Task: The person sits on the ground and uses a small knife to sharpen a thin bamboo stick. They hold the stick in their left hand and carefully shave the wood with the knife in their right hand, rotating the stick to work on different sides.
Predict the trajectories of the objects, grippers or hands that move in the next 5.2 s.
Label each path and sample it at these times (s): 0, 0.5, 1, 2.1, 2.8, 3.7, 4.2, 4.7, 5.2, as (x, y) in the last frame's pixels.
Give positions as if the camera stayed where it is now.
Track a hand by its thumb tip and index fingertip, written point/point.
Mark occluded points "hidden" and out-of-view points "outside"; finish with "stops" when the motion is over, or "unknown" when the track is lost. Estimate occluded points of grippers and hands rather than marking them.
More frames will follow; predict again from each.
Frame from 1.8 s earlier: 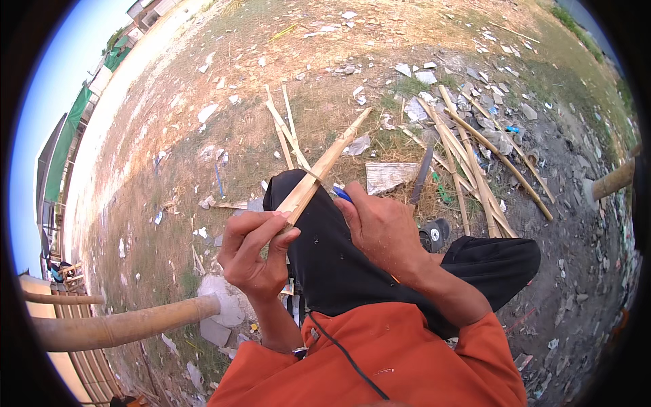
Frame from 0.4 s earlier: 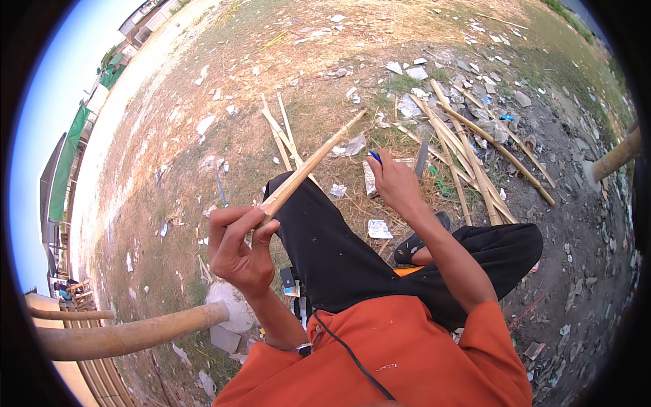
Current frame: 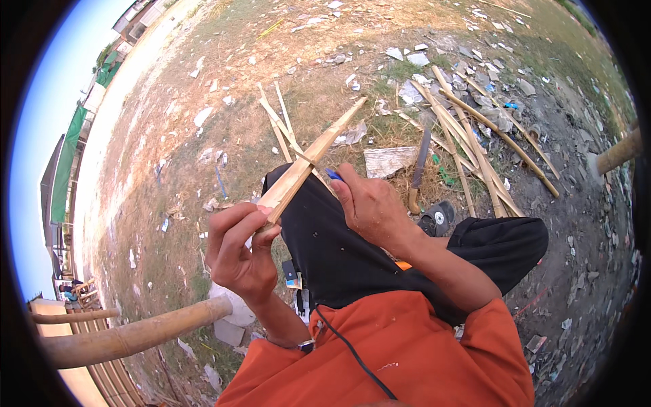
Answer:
bamboo strip: (310, 156) (308, 152) (291, 150) (302, 151) (289, 158) (291, 155) (283, 158) (288, 173) (295, 169)
small blue-handled knife: (329, 172) (359, 150) (329, 137) (364, 164) (315, 158) (337, 146) (366, 161) (282, 234) (294, 225)
left hand: (274, 222)/(258, 213) (262, 222)/(249, 213) (225, 216)/(218, 211) (252, 229)/(242, 211) (238, 221)/(229, 211) (237, 231)/(226, 217) (223, 240)/(216, 236) (264, 243)/(241, 240) (274, 243)/(244, 238)
right hand: (329, 187)/(342, 187) (363, 160)/(372, 163) (333, 145)/(345, 149) (364, 171)/(372, 175) (318, 165)/(331, 168) (335, 155)/(341, 157) (368, 168)/(372, 176) (287, 255)/(308, 248) (297, 246)/(316, 239)

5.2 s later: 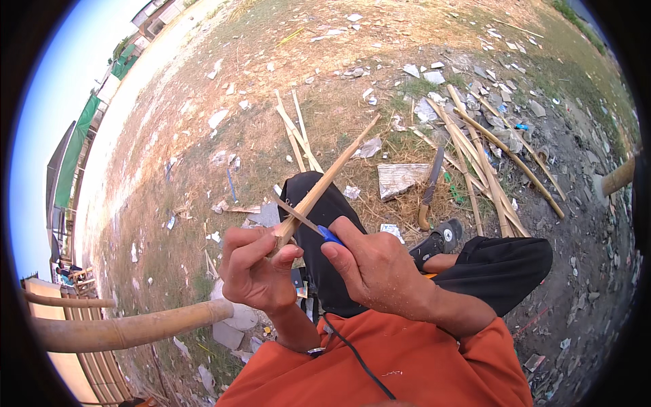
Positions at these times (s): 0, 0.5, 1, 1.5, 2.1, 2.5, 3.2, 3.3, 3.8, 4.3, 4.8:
bamboo strip: (329, 176) (333, 176) (331, 173) (341, 169) (334, 164) (322, 171) (323, 175) (330, 177) (330, 178) (325, 184) (318, 190)
small blue-handled knife: (321, 231) (329, 219) (354, 186) (346, 186) (366, 155) (311, 215) (347, 195) (403, 188) (337, 217) (364, 172) (349, 202)
left hand: (303, 247)/(271, 240) (302, 249)/(276, 237) (287, 252)/(265, 238) (294, 251)/(270, 236) (276, 239)/(258, 228) (282, 237)/(265, 225) (287, 236)/(274, 228) (285, 239)/(274, 229) (295, 240)/(280, 230) (289, 229)/(276, 221) (299, 239)/(285, 231)
right hand: (323, 251)/(342, 246) (337, 236)/(349, 236) (350, 202)/(362, 206) (353, 192)/(357, 196) (364, 160)/(372, 164) (328, 227)/(336, 227) (367, 207)/(380, 210) (394, 192)/(404, 196) (343, 234)/(360, 233) (378, 183)/(390, 186) (362, 216)/(364, 215)

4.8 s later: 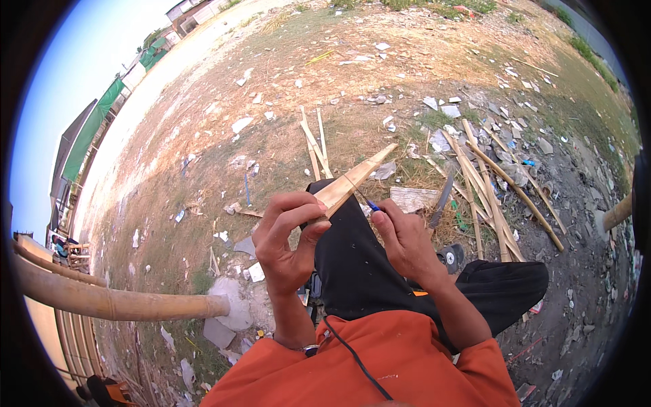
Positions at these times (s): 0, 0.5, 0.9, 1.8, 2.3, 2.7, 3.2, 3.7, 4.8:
bamboo strip: (352, 179) (346, 172) (346, 172) (364, 160) (366, 175) (376, 181) (367, 170) (371, 164) (372, 176)
small blue-handled knife: (369, 202) (385, 189) (390, 182) (374, 184) (384, 173) (388, 175) (379, 173) (410, 184) (380, 209)
left hand: (329, 219)/(319, 209) (329, 216)/(319, 205) (329, 211)/(319, 196) (320, 208)/(313, 195) (322, 214)/(318, 201) (339, 219)/(334, 204) (325, 219)/(316, 207) (297, 247)/(287, 226) (317, 247)/(313, 232)
right hand: (380, 215)/(380, 217) (386, 196)/(392, 198) (380, 202)/(387, 201) (376, 197)/(382, 199) (384, 184)/(392, 185) (387, 184)/(391, 190) (384, 180)/(391, 180) (412, 193)/(411, 200) (381, 219)/(390, 223)

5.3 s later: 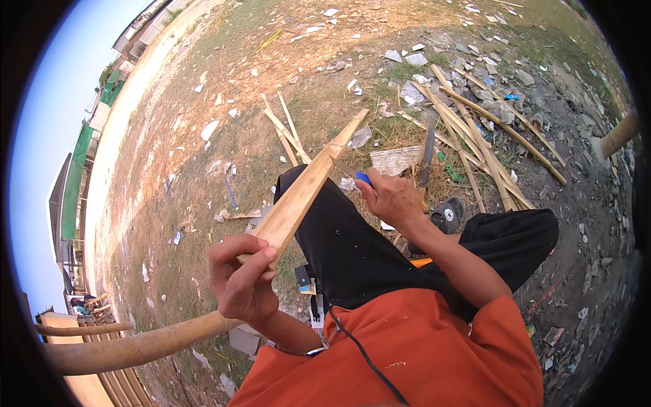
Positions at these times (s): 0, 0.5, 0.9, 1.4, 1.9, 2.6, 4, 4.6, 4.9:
bamboo strip: (315, 174) (326, 177) (331, 174) (290, 171) (290, 164) (307, 164) (301, 178) (294, 164) (292, 166)
small blue-handled knife: (357, 175) (349, 198) (433, 171) (335, 203) (326, 149) (315, 229) (321, 192) (307, 210) (317, 182)
left hand: (271, 260)/(259, 245) (299, 273)/(282, 256) (272, 289)/(260, 276) (195, 244)/(196, 224) (251, 262)/(239, 234) (298, 233)/(272, 232) (270, 257)/(247, 250) (252, 252)/(247, 221) (250, 253)/(245, 226)
right hand: (371, 179)/(386, 183) (362, 202)/(372, 212) (421, 171)/(430, 184) (340, 213)/(351, 219) (304, 165)/(305, 175) (319, 236)/(333, 236) (324, 208)/(337, 215) (313, 217)/(327, 225) (318, 196)/(331, 206)

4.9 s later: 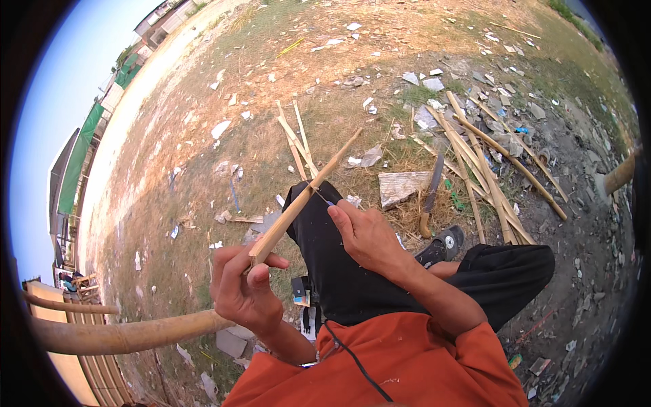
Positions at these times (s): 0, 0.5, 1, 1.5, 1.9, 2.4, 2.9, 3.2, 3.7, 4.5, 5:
bamboo strip: (310, 189) (307, 195) (304, 198) (298, 195) (297, 198) (293, 206) (297, 227) (294, 221) (301, 214) (294, 211) (291, 213)
small blue-handled knife: (329, 202) (322, 212) (331, 198) (328, 189) (326, 182) (367, 198) (309, 248) (323, 225) (317, 235) (331, 205) (320, 203)
left hand: (263, 272)/(256, 242) (260, 273)/(259, 255) (251, 278)/(253, 255) (240, 270)/(245, 252) (241, 282)/(244, 262) (238, 297)/(236, 261) (259, 300)/(257, 271) (258, 296)/(254, 271) (257, 294)/(256, 270) (248, 287)/(248, 266) (244, 288)/(248, 263)
right hand: (328, 217)/(339, 227) (327, 217)/(334, 226) (335, 199)/(341, 211) (335, 193)/(341, 203) (333, 185)/(339, 194) (370, 201)/(375, 212) (311, 264)/(326, 267) (323, 240)/(337, 246) (322, 239)/(334, 245) (329, 218)/(339, 226) (325, 208)/(333, 219)

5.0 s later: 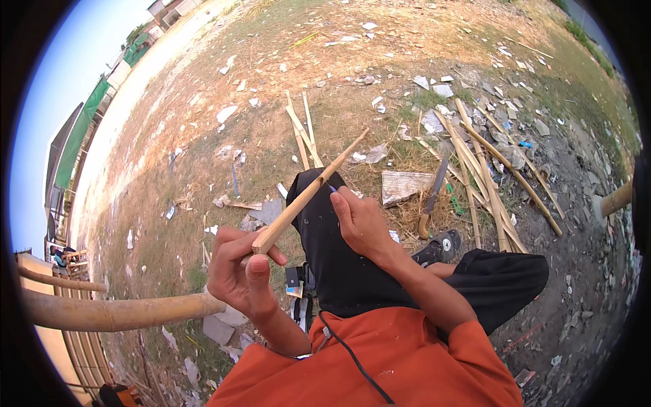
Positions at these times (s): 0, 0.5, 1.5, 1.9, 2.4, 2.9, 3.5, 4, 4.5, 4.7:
small blue-handled knife: (332, 188) (333, 190) (351, 187) (338, 190) hidden hidden (318, 218) (327, 195) (321, 204) (335, 192)
left hand: (258, 260)/(260, 236) (255, 254)/(256, 231) (261, 269)/(262, 239) (247, 266)/(253, 239) (241, 265)/(249, 237) (236, 265)/(244, 238) (257, 263)/(255, 228) (255, 258)/(257, 230) (242, 257)/(248, 232) (242, 259)/(248, 232)
right hand: (337, 193)/(342, 206) (336, 197)/(343, 205) (352, 194)/(359, 205) (339, 196)/(346, 203) (347, 182)/(352, 192) (348, 182)/(351, 190) (322, 227)/(336, 229) (331, 202)/(340, 213) (325, 214)/(336, 225) (335, 203)/(347, 211)

